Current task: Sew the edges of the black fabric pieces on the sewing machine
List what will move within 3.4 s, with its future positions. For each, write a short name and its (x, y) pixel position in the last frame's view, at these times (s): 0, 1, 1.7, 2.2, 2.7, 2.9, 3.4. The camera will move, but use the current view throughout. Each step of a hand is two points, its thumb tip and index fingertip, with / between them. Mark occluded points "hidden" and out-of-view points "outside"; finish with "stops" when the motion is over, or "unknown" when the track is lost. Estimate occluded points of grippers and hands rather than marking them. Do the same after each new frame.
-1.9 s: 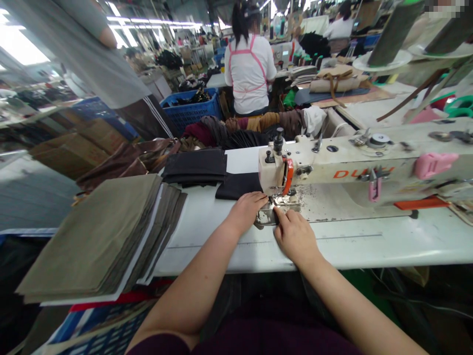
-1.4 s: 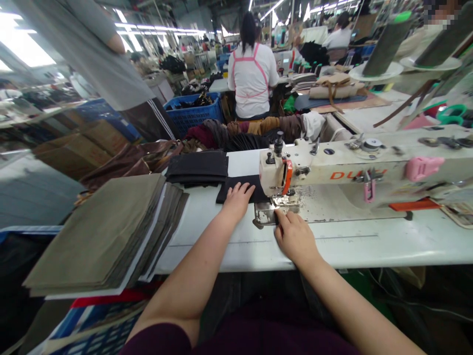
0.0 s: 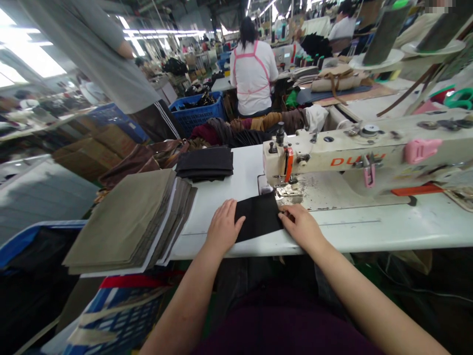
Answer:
folded black fabric piece: (255, 217) (251, 221) (252, 218) (252, 215) (252, 214) (252, 211) (252, 195)
left hand: (242, 217)/(237, 203) (271, 220)/(278, 207) (277, 213)/(281, 200) (275, 210)/(280, 199) (273, 209)/(279, 197) (274, 218)/(279, 210) (268, 211)/(277, 202)
right hand: (282, 215)/(279, 212) (282, 226)/(285, 218) (284, 222)/(288, 212) (285, 219)/(284, 207) (283, 219)/(282, 206) (283, 217)/(282, 203) (283, 213)/(282, 201)

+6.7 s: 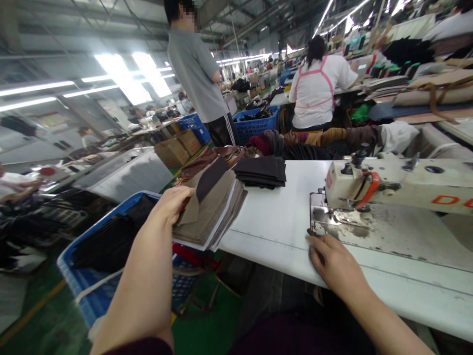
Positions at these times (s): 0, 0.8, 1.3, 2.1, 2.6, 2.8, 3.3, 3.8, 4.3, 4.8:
black fabric piece with olive backing: (200, 189) (278, 250) (304, 261) (301, 242) (301, 238) (302, 238) (300, 237) (300, 231) (301, 226) (302, 224)
left hand: (195, 192)/(195, 191) (264, 239)/(275, 236) (273, 263)/(281, 260) (314, 230)/(310, 229) (315, 226)/(310, 224) (316, 227)/(309, 223) (324, 231)/(328, 230) (325, 240)/(334, 231) (327, 235)/(336, 227) (326, 234)/(336, 226)
right hand: (312, 248)/(308, 238) (313, 250)/(294, 242) (343, 270)/(329, 262) (332, 258)/(334, 259) (340, 259)/(334, 242) (339, 259)/(333, 244) (338, 258)/(334, 243) (340, 253)/(336, 238) (339, 247)/(336, 233) (340, 248)/(337, 235)

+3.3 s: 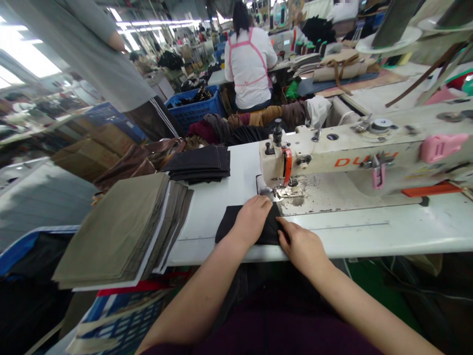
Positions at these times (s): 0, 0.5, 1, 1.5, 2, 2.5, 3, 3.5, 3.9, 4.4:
black fabric piece with olive backing: (249, 224) (249, 218) (249, 212) (250, 210) (249, 200) (248, 186) (245, 180) (245, 179) (228, 193) (249, 221)
left hand: (268, 211)/(272, 208) (271, 219)/(278, 207) (272, 213)/(278, 203) (271, 212)/(278, 202) (272, 226)/(278, 216) (268, 210)/(276, 201) (266, 201)/(274, 193) (249, 186)/(257, 179) (231, 200)/(231, 190) (246, 213)/(244, 212)
right hand: (282, 231)/(279, 218) (283, 226)/(280, 213) (282, 221)/(280, 208) (283, 222)/(280, 210) (283, 217)/(279, 207) (283, 218)/(280, 201) (284, 218)/(281, 202) (285, 218)/(281, 202) (284, 218)/(281, 203) (288, 218)/(285, 217)

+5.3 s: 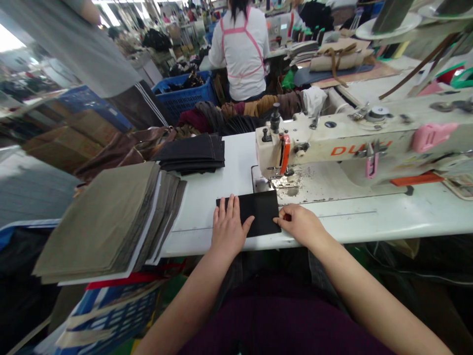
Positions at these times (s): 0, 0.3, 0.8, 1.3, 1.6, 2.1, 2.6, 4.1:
black fabric piece with olive backing: (248, 215) (245, 215) (244, 211) (246, 209) (247, 209) (247, 207) (246, 200) (239, 175)
left hand: (250, 217)/(237, 197) (257, 211)/(255, 194) (268, 210)/(274, 196) (272, 204)/(276, 192) (271, 203)/(276, 191) (270, 203)/(275, 190) (270, 214)/(274, 207) (249, 168)/(254, 159)
right hand: (276, 219)/(282, 223) (274, 219)/(281, 215) (274, 218)/(279, 213) (277, 213)/(281, 210) (277, 211)/(280, 209) (277, 211)/(275, 200) (277, 205)/(275, 194) (281, 204)/(277, 195)

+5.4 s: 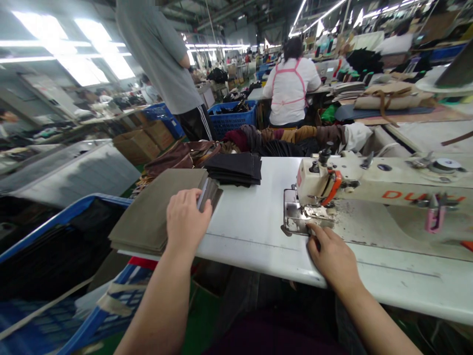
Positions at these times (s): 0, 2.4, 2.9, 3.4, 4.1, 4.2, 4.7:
black fabric piece with olive backing: (157, 208) (193, 207) (239, 233) (262, 243) (269, 237) stops
left hand: (206, 202)/(202, 195) (184, 217)/(187, 217) (241, 239)/(243, 241) (221, 265)/(246, 250) (259, 224)/(260, 213) (272, 225)/(273, 217) (281, 218)/(279, 219)
right hand: (314, 237)/(310, 225) (204, 221)/(192, 210) (256, 236)/(245, 224) (296, 256)/(279, 247) (296, 254)/(298, 261) (297, 255)/(299, 261) (299, 250)/(300, 233)

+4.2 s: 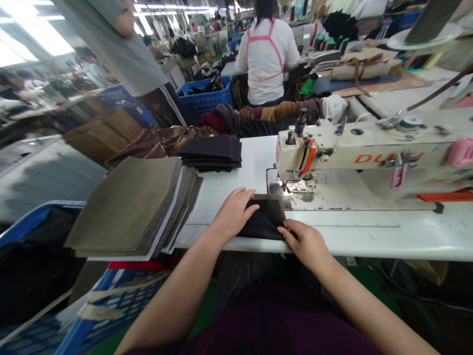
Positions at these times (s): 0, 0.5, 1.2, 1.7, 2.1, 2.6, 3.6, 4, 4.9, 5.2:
black fabric piece with olive backing: (254, 217) (255, 214) (255, 213) (252, 214) (256, 208) (258, 204) (258, 201) (259, 190) (256, 172) (256, 171)
left hand: (255, 205)/(256, 197) (264, 198)/(263, 199) (265, 197)/(262, 197) (270, 215)/(279, 203) (278, 212)/(287, 202) (282, 207)/(288, 197) (278, 206)/(286, 197) (279, 216)/(288, 209) (276, 194)/(284, 188) (274, 188)/(282, 186)
right hand: (281, 229)/(284, 235) (283, 225)/(283, 209) (283, 222)/(280, 209) (284, 223)/(281, 210) (290, 221)/(288, 209) (292, 216)/(290, 204) (293, 217)/(290, 206) (292, 212)/(289, 202) (294, 211)/(291, 197) (294, 211)/(291, 197)

